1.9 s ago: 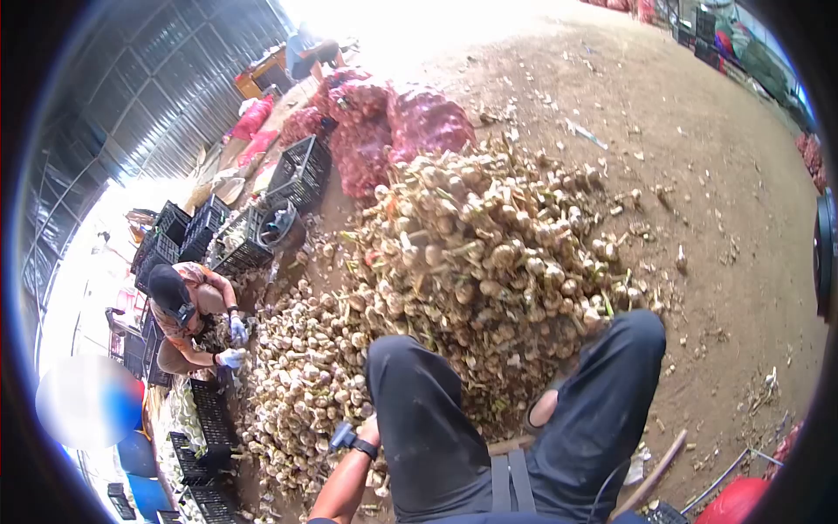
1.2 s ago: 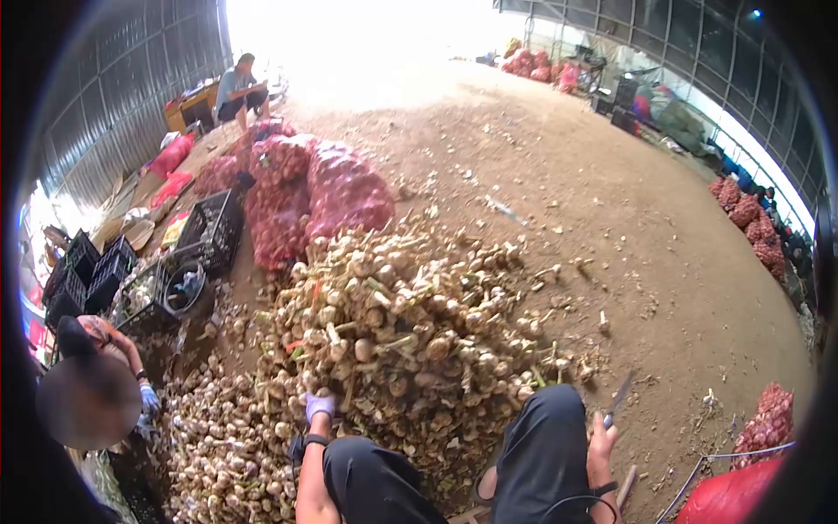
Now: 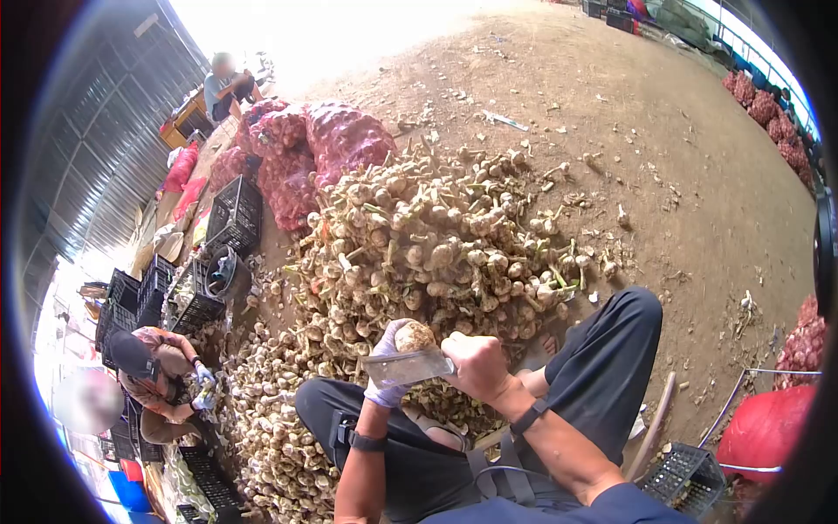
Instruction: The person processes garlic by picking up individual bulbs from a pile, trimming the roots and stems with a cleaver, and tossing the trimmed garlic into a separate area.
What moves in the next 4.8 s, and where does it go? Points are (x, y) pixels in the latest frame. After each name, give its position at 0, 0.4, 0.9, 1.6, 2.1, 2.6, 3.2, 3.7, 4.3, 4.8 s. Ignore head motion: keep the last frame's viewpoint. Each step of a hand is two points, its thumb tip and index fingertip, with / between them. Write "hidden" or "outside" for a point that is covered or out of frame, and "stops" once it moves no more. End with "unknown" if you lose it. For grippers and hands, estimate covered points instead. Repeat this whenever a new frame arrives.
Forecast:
steel cleaver: (409, 368) (447, 336) (467, 308) (454, 321) (470, 320) (456, 326) (454, 316) (448, 279) (438, 314) (415, 372)
garlic bulb: (414, 338) (421, 352) (426, 344) (417, 345) (254, 390) hidden hidden hidden hidden hidden
garlic bulb: hidden hidden hidden hidden hidden hidden (356, 329) (404, 331) (417, 334) (425, 343)
left hand: (435, 359)/(417, 322) (444, 370)/(428, 334) (442, 360)/(426, 315) (437, 344)/(428, 330) (253, 387)/(244, 376) (323, 367)/(311, 356) (364, 332)/(352, 323) (392, 343)/(409, 312) (435, 348)/(414, 316) (443, 362)/(427, 329)
right hand: (438, 366)/(451, 355) (472, 334)/(480, 334) (454, 344)/(444, 346) (465, 345)/(473, 344) (460, 352)/(464, 362) (445, 353)/(449, 363) (444, 343)/(448, 353) (437, 319)/(430, 329) (449, 345)/(461, 332) (446, 370)/(452, 358)

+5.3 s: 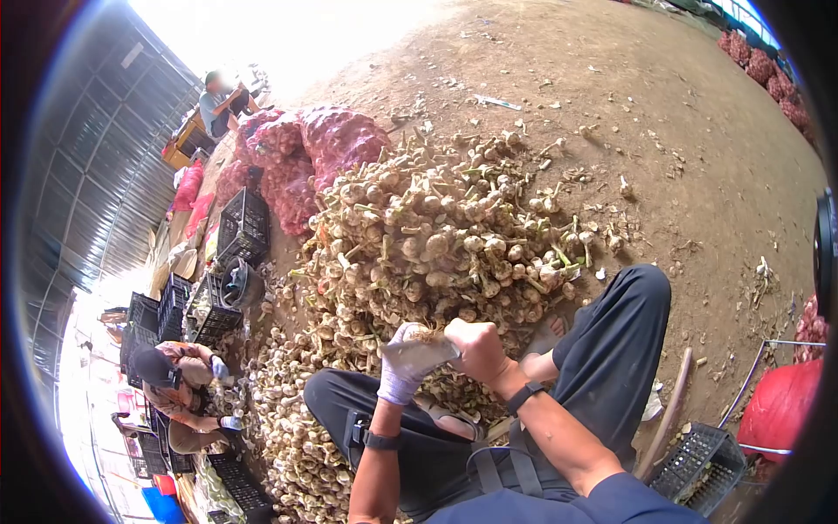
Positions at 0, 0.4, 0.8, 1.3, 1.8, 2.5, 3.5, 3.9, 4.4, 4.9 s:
steel cleaver: (419, 356) (458, 297) (476, 277) (424, 339) (461, 323) (458, 314) (436, 275) (444, 277) (407, 342) (418, 352)
garlic bulb: (419, 337) (407, 336) (402, 340) (398, 347) hidden hidden hidden hidden hidden hidden
garlic bulb: hidden hidden hidden hidden hidden (343, 311) (413, 323) (421, 325) (413, 322) (415, 329)
left hand: (436, 355)/(422, 327) (421, 338)/(412, 317) (424, 344)/(411, 316) (420, 343)/(421, 337) (256, 379)/(253, 372) (350, 319)/(334, 304) (407, 341)/(409, 298) (430, 353)/(416, 307) (431, 351)/(413, 309) (436, 353)/(417, 316)
right hand: (449, 342)/(457, 336) (445, 333)/(445, 340) (449, 323)/(451, 324) (442, 345)/(452, 342) (451, 348)/(459, 353) (449, 342)/(454, 349) (438, 306)/(414, 321) (429, 329)/(423, 319) (437, 350)/(445, 335) (442, 341)/(451, 335)

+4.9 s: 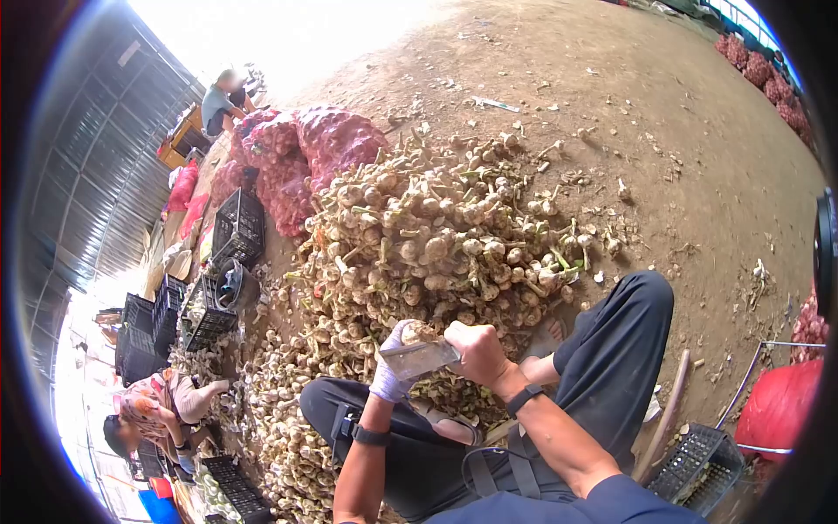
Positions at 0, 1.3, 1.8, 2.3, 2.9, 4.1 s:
steel cleaver: (420, 359) (431, 332) (468, 316) (464, 314) (459, 309) (404, 366)
garlic bulb: (418, 335) (405, 351) (255, 388) hidden hidden hidden
garlic bulb: hidden hidden hidden hidden (356, 333) (404, 344)
left hand: (439, 360)/(419, 323) (416, 344)/(415, 334) (258, 381)/(254, 372) (354, 365)/(345, 350) (363, 340)/(349, 326) (420, 360)/(406, 334)
right hand: (444, 347)/(453, 341) (447, 346)/(457, 342) (461, 344)/(466, 351) (453, 339)/(455, 351) (447, 334)/(451, 347) (430, 362)/(437, 352)

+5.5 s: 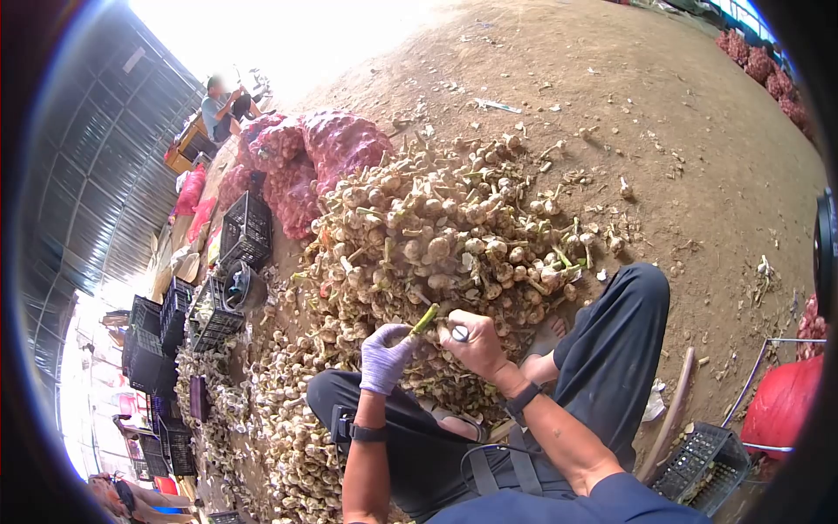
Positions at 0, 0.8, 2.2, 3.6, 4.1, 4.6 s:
steel cleaver: (439, 318) (460, 321) (425, 308) (465, 308) (455, 297) (455, 286)
garlic bulb: (398, 342) (251, 409) hidden hidden hidden hidden
garlic bulb: hidden hidden (315, 314) (395, 348) (394, 334) (404, 346)
left hand: (414, 336)/(411, 331) (272, 409)/(255, 401) (316, 326)/(314, 315) (418, 361)/(414, 351) (407, 336)/(402, 310) (417, 344)/(415, 333)
right hand: (442, 330)/(452, 335) (461, 350)/(465, 356) (436, 337)/(447, 340) (472, 329)/(480, 329) (436, 336)/(430, 342) (446, 326)/(447, 327)

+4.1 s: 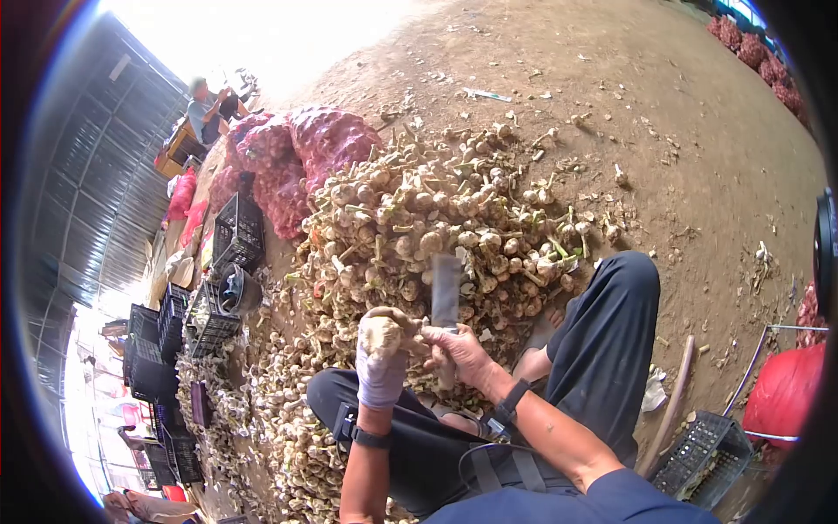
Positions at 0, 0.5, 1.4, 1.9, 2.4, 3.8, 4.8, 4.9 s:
steel cleaver: (445, 292) (444, 281) (467, 308) (470, 290) (464, 296) (381, 361) (443, 291) (431, 298)
garlic bulb: (382, 335) (395, 344) (268, 373) hidden hidden hidden hidden hidden
garlic bulb: hidden hidden hidden hidden (382, 357) (388, 337) stops
left hand: (396, 337)/(390, 310) (408, 342)/(405, 331) (274, 367)/(271, 363) (342, 382)/(337, 375) (388, 361)/(379, 357) (402, 354)/(391, 334) (407, 334)/(406, 326) (397, 329)/(401, 312)
right hand: (427, 333)/(422, 339) (437, 323)/(438, 324) (466, 338)/(470, 344) (456, 318)/(458, 325) (452, 324)/(453, 331) (412, 362)/(418, 348) (436, 323)/(439, 331) (425, 335)/(422, 342)

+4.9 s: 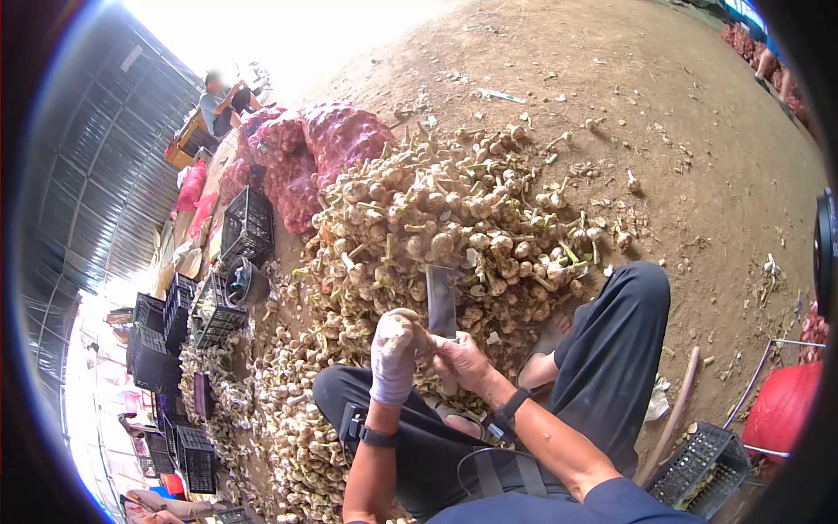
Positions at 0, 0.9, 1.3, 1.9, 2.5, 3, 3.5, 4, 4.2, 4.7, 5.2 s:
steel cleaver: (441, 301) (442, 346) (480, 299) (468, 308) (466, 304) (433, 305) (399, 356) (400, 363) (404, 358) (427, 348) (504, 290)
garlic bulb: (398, 335) (381, 346) (236, 414) hidden hidden hidden hidden hidden hidden hidden hidden
garlic bulb: hidden hidden hidden (391, 351) (358, 350) (331, 307) (403, 327) (406, 337) (407, 335) (418, 333) (421, 353)
left hand: (407, 332)/(411, 315) (393, 341)/(394, 338) (245, 408)/(237, 404) (395, 358)/(376, 349) (361, 359)/(359, 350) (335, 323)/(335, 302) (413, 339)/(410, 324) (417, 347)/(409, 326) (423, 350)/(413, 327) (444, 356)/(429, 331) (445, 369)/(432, 340)
right hand: (434, 338)/(430, 345) (450, 362)/(458, 363) (469, 329)/(469, 335) (458, 336)/(460, 347) (454, 333)/(455, 343) (441, 322)/(452, 326) (433, 355)/(441, 347) (426, 363)/(434, 352) (429, 359)/(439, 349) (448, 341)/(455, 338) (498, 321)/(500, 328)

